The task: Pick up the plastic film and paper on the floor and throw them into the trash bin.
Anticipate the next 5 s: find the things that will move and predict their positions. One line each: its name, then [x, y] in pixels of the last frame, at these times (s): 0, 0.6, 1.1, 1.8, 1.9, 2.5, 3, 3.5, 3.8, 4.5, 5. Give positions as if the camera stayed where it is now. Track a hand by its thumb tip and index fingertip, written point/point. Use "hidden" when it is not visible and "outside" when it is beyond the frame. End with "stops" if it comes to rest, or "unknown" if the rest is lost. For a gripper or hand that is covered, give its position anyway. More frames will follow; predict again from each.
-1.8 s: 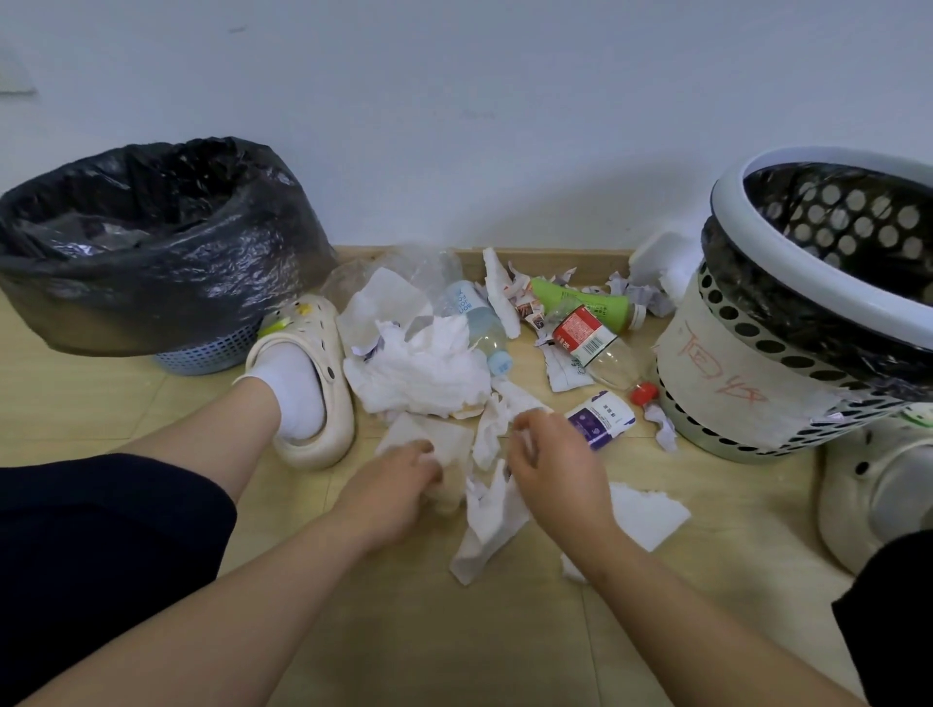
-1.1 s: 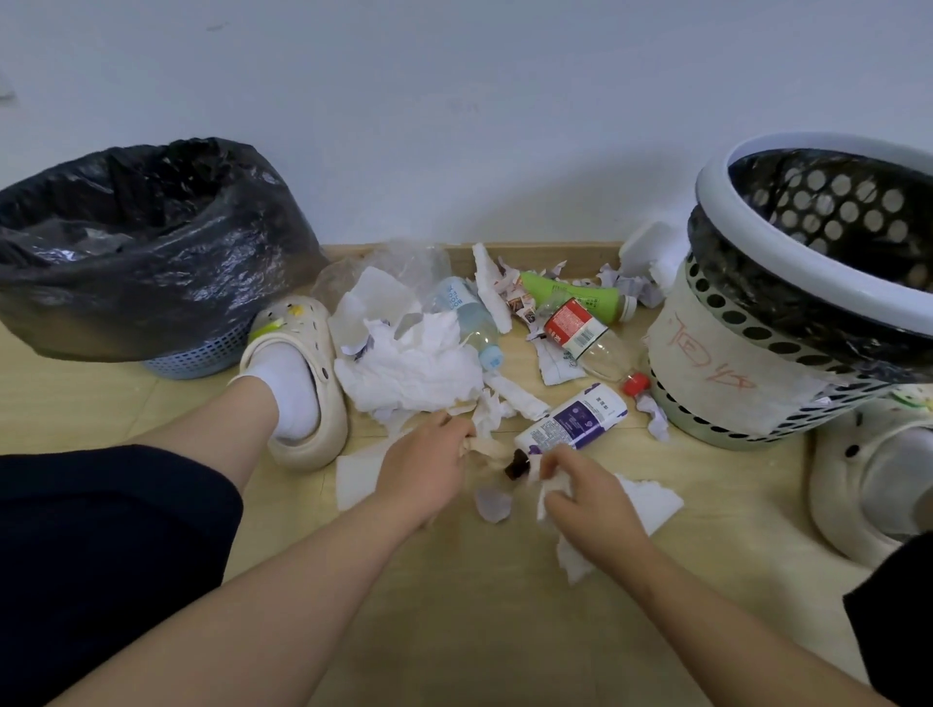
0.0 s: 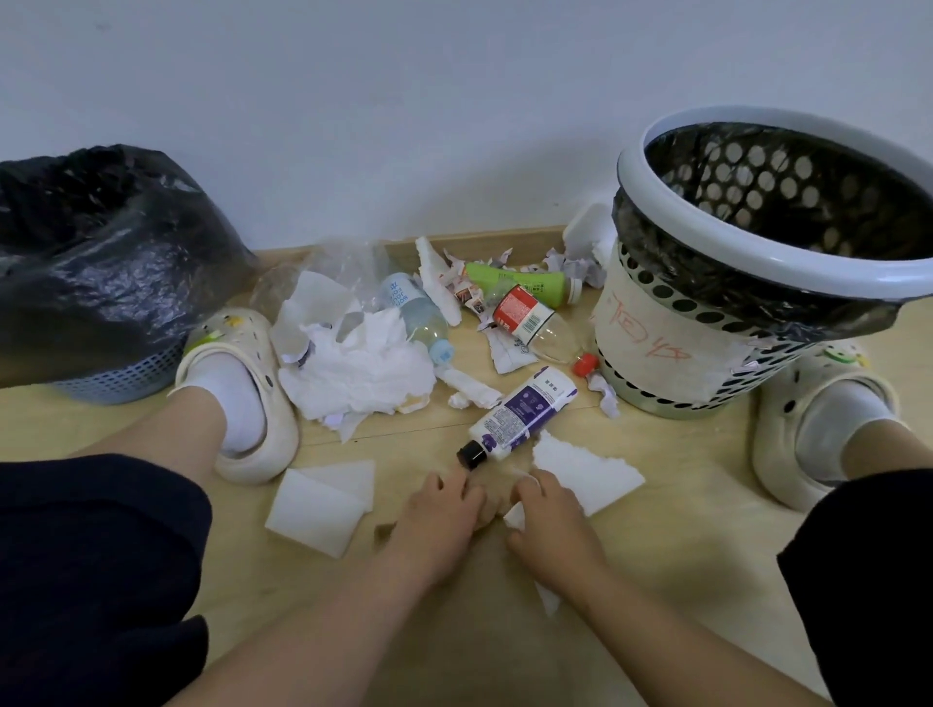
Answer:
crumpled brown paper: [488, 496] [476, 383] [458, 375] [431, 365] [433, 357] [246, 228] [93, 281] outside outside outside [44, 277]
crumpled white tissue: [520, 519] [594, 425] [590, 428] [584, 432] [585, 416] [458, 324] [96, 270] [31, 191] [83, 243] [122, 262] [122, 262]
small white paper scrap: hidden hidden hidden [432, 404] [430, 400] [273, 292] [22, 216] hidden hidden hidden hidden
white paper strip: [469, 386] [493, 398] [480, 413] [450, 368] [452, 358] [289, 234] [3, 177] outside [64, 278] [116, 270] [116, 270]
small twisted paper scrap: [604, 395] [604, 395] [591, 396] [543, 348] [534, 339] [452, 259] [221, 172] [18, 96] hidden hidden hidden
left hand: [462, 505]/[472, 483] [490, 382]/[477, 382] [474, 406]/[498, 385] [433, 369]/[439, 363] [445, 361]/[438, 346] [254, 231]/[261, 246] outside/[6, 207] outside [50, 286]/[22, 276] outside/[0, 237] [36, 324]/[54, 303]
right hand: [509, 520]/[509, 484] [589, 429]/[582, 409] [597, 420]/[583, 382] [585, 435]/[570, 417] [576, 414]/[564, 398] [449, 272]/[440, 258] [94, 154]/[95, 184] outside/[24, 89] [55, 295]/[71, 266] [21, 279]/[86, 279] [122, 284]/[117, 275]

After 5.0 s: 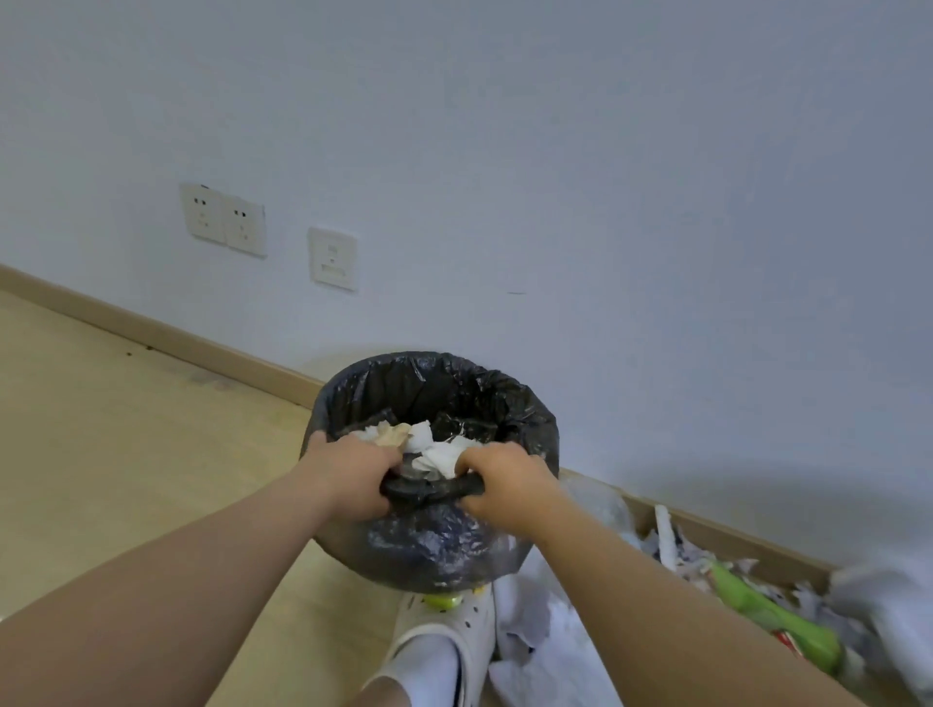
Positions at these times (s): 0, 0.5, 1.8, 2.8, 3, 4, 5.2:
clear plastic film: [598, 506] [598, 506] [638, 600] [677, 675] [734, 625] [759, 680] [836, 682]
translucent white plastic film: [616, 565] [616, 565] [616, 565] [616, 565] [616, 565] [616, 565] [790, 694]
left hand: [391, 491]/[401, 471] [601, 563]/[619, 540] [631, 608]/[646, 550] [693, 649]/[726, 662] [761, 623]/[787, 621] [648, 611]/[649, 586] [734, 634]/[756, 623]
right hand: [462, 489]/[455, 472] [654, 598]/[653, 548] outside/[753, 702] outside/[758, 657] [751, 689]/[757, 634] [778, 695]/[774, 690] [893, 702]/[871, 695]

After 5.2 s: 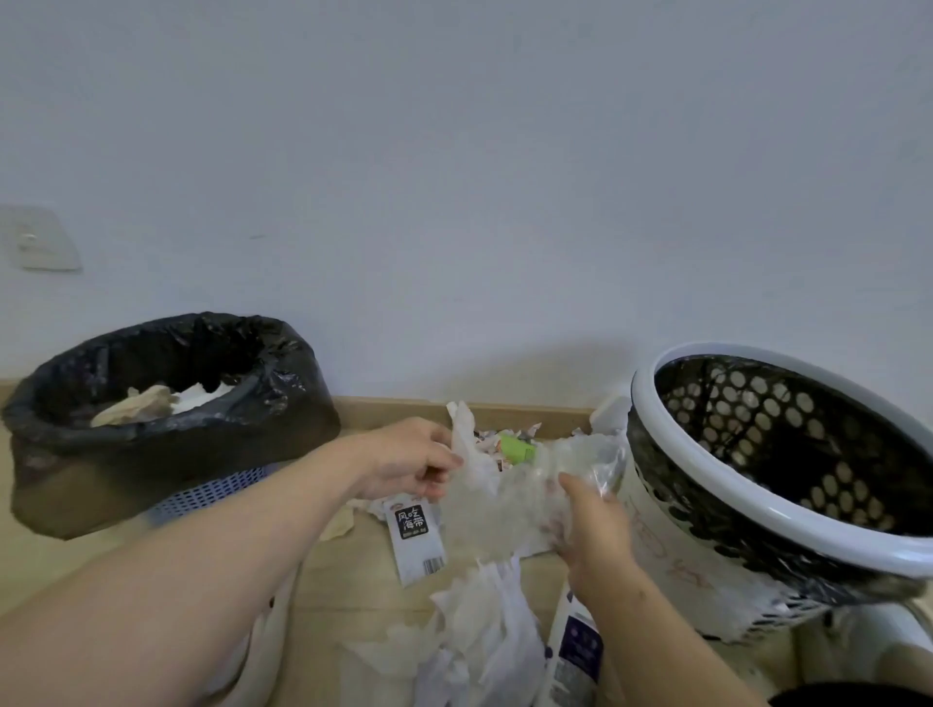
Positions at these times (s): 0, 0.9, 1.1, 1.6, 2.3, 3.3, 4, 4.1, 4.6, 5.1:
clear plastic film: [561, 484] [511, 457] [505, 434] [454, 442] [301, 394] hidden hidden hidden hidden hidden
translucent white plastic film: [481, 496] [465, 481] [452, 465] [415, 471] [261, 415] [211, 377] [164, 393] stops
left hand: [453, 471]/[468, 457] [460, 439]/[447, 430] [453, 448]/[448, 437] [395, 455]/[418, 427] [254, 408]/[239, 362] [205, 382]/[220, 365] [222, 356]/[237, 331] [237, 350]/[255, 326] [345, 452]/[366, 415] [391, 700]/[407, 610]
right hand: [553, 475]/[554, 479] [462, 465]/[437, 457] [469, 436]/[429, 428] [459, 423]/[415, 431] [296, 417]/[294, 398] [242, 398]/[247, 359] [262, 380]/[274, 342] [275, 377]/[286, 339] [389, 459]/[402, 421] [469, 645]/[473, 595]

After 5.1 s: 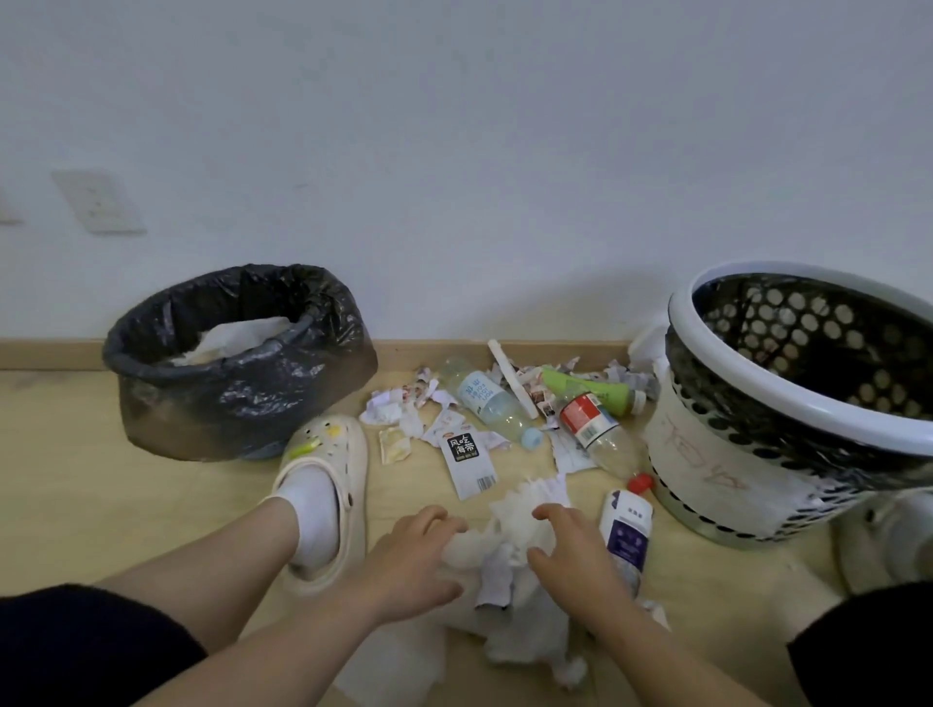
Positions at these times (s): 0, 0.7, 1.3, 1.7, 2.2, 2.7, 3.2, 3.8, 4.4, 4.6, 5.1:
folded white tissue: [394, 663] [403, 671] [437, 534] [436, 470] [440, 447] [463, 485] [424, 536] [429, 571] [434, 504] [447, 541] [396, 508]
bunch of white tissue sheets: [510, 568] [518, 557] [518, 551] [526, 486] [563, 406] [486, 534] [488, 556] [480, 557] [499, 479] [488, 521] [462, 520]
left hand: [464, 582]/[470, 515] [368, 686]/[434, 574] [431, 539]/[420, 535] [419, 476]/[423, 452] [417, 461]/[425, 429] [466, 486]/[481, 470] [399, 534]/[420, 515] [415, 569]/[434, 544] [421, 508]/[427, 472] [461, 494]/[469, 498] [419, 513]/[406, 497]
right hand: [529, 539]/[528, 501] [483, 615]/[464, 554] [504, 525]/[492, 541] [521, 465]/[526, 470] [554, 410]/[549, 410] [474, 492]/[469, 493] [489, 598]/[466, 548] [479, 542]/[482, 545] [513, 470]/[516, 475] [481, 528]/[483, 521] [505, 498]/[505, 462]

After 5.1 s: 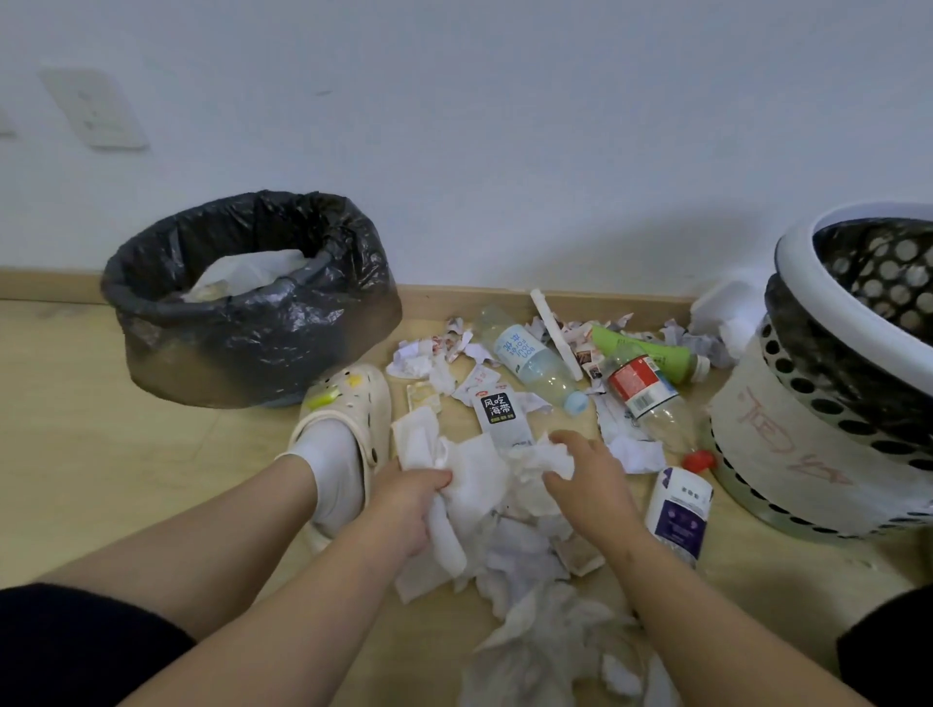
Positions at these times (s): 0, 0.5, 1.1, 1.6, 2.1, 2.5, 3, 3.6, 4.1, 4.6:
folded white tissue: [427, 474] [425, 507] [431, 465] [448, 370] [334, 289] [207, 199] [274, 283] [251, 287] [222, 265] [222, 265]
bunch of white tissue sheets: [488, 478] [489, 485] [465, 469] [484, 389] [352, 237] [282, 181] [324, 221] [267, 319] [203, 280] [203, 280]
left hand: [452, 480]/[436, 460] [445, 469]/[440, 466] [455, 458]/[466, 443] [460, 383]/[480, 381] [340, 259]/[350, 248] [150, 156]/[144, 164] [264, 296]/[259, 293] [216, 283]/[234, 284] [298, 255]/[312, 244] [482, 500]/[485, 462]
right hand: [547, 469]/[549, 429] [561, 493]/[566, 506] [460, 476]/[470, 473] [494, 425]/[480, 417] [383, 271]/[356, 265] [275, 230]/[257, 195] [311, 249]/[306, 241] [291, 316]/[304, 315] [341, 267]/[347, 258] [545, 506]/[546, 480]

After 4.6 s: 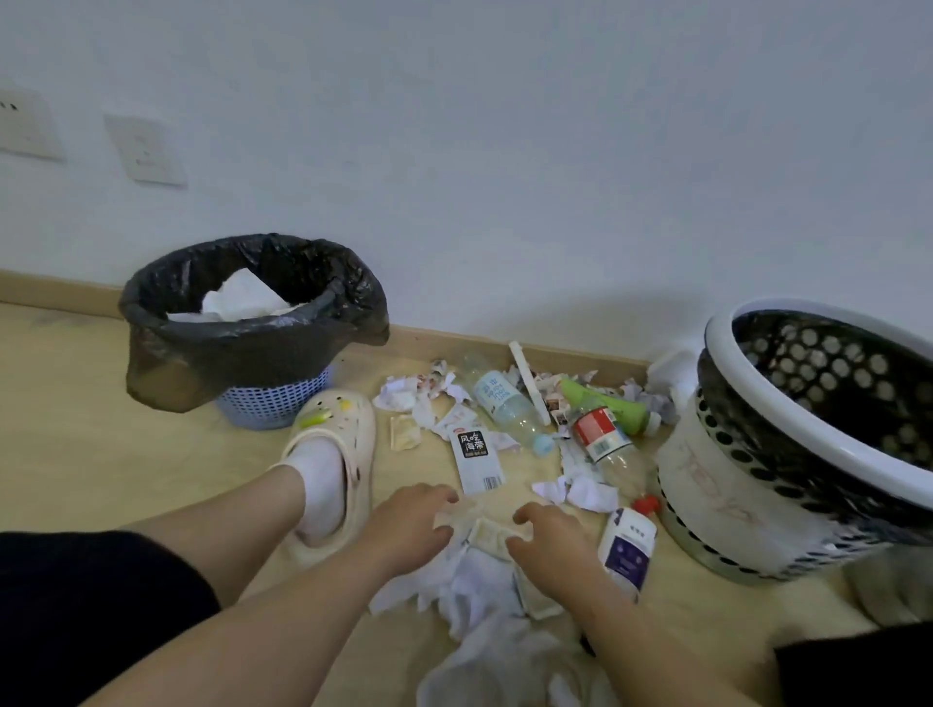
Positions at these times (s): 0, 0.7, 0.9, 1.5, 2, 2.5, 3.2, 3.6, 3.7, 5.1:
yellowish plastic sachet: [493, 538] [493, 538] [493, 538] [494, 555] [546, 522] [525, 552] [504, 536] [490, 494] [486, 480] [526, 492]
yellowish plastic sachet: [536, 595] [536, 595] [536, 595] [527, 573] [551, 551] [539, 580] [514, 558] [493, 514] [487, 500] [533, 514]
small yellow-stained sachet: [405, 431] [405, 431] [405, 431] [405, 431] [405, 431] [405, 431] [405, 431] [405, 431] [405, 431] [506, 491]
left hand: [453, 523]/[458, 490] [432, 650]/[464, 626] [465, 562]/[486, 551] [494, 555]/[494, 531] [536, 512]/[537, 528] [516, 558]/[513, 541] [487, 513]/[499, 511] [447, 482]/[458, 468] [428, 466]/[442, 449] [489, 468]/[512, 483]
right hand: [508, 530]/[510, 509] [550, 658]/[536, 633] [538, 595]/[534, 571] [520, 573]/[534, 548] [546, 533]/[545, 543] [530, 553]/[542, 548] [512, 522]/[515, 529] [494, 504]/[498, 492] [488, 489]/[495, 479] [530, 491]/[521, 484]

